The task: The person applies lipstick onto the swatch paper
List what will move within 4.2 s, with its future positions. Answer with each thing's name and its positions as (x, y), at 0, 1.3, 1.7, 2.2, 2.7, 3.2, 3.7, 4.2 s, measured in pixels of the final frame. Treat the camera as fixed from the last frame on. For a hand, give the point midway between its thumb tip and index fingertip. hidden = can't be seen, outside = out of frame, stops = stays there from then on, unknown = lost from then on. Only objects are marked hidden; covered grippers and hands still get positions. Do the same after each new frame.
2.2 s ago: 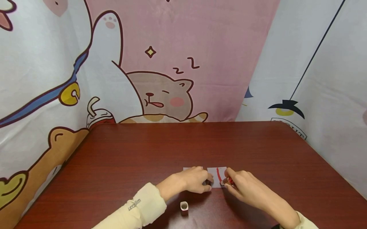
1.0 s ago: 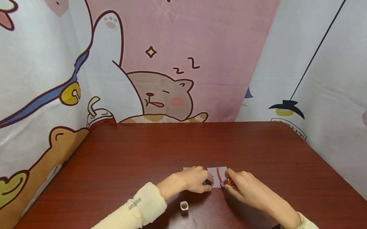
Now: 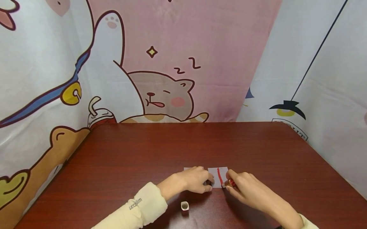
right hand: (232, 186) (233, 186) (233, 187) (233, 186) (233, 187) (233, 187) (234, 187) (238, 179)

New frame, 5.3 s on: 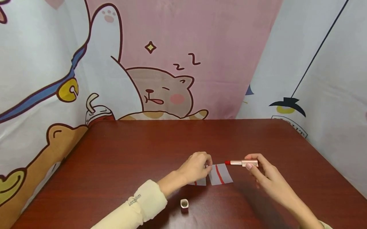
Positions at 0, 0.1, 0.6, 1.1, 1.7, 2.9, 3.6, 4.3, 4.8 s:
red lipstick in rose-gold tube: (243, 163) (243, 163) (231, 163) (218, 173) (215, 176) (214, 180) (214, 182) stops
left hand: (215, 169) (215, 166) (219, 168) (218, 172) (215, 170) (212, 173) stops
right hand: (250, 163) (250, 163) (239, 167) (225, 177) (228, 181) (224, 184) (224, 187) (223, 186) (222, 191)

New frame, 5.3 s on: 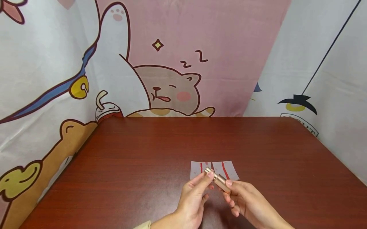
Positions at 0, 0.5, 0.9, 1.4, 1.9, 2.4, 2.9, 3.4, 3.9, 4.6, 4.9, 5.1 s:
red lipstick in rose-gold tube: (218, 181) (218, 179) (217, 180) (216, 180) (215, 180) (218, 176) (220, 180) (217, 187) (216, 189) (214, 196) (214, 199) (214, 201)
square rose-gold lipstick cap: hidden hidden hidden hidden hidden hidden (191, 201) (189, 197) (192, 191) (194, 195) (195, 197) (198, 198)
left hand: (217, 172) (216, 172) (214, 173) (214, 173) (214, 173) (207, 173) (196, 187) (198, 207) (199, 201) (201, 203) (203, 204) (206, 203)
right hand: (229, 188) (226, 187) (225, 188) (226, 183) (224, 188) (228, 184) (231, 187) (226, 194) (228, 195) (225, 202) (225, 203) (223, 204)

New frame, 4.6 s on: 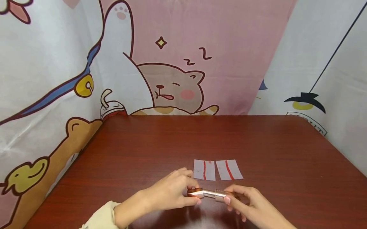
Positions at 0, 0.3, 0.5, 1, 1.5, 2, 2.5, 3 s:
red lipstick in rose-gold tube: (217, 195) (216, 199) (217, 200) (219, 200) (218, 204) (223, 205) (226, 190) (227, 141)
square rose-gold lipstick cap: (196, 193) (197, 195) (200, 197) (205, 197) (205, 200) (212, 202) (223, 183) (222, 138)
left hand: (203, 202) (205, 202) (209, 202) (214, 201) (212, 204) (217, 206) (197, 185) (186, 185)
right hand: (228, 201) (227, 203) (225, 203) (231, 207) (225, 206) (215, 208) (226, 192) (222, 148)

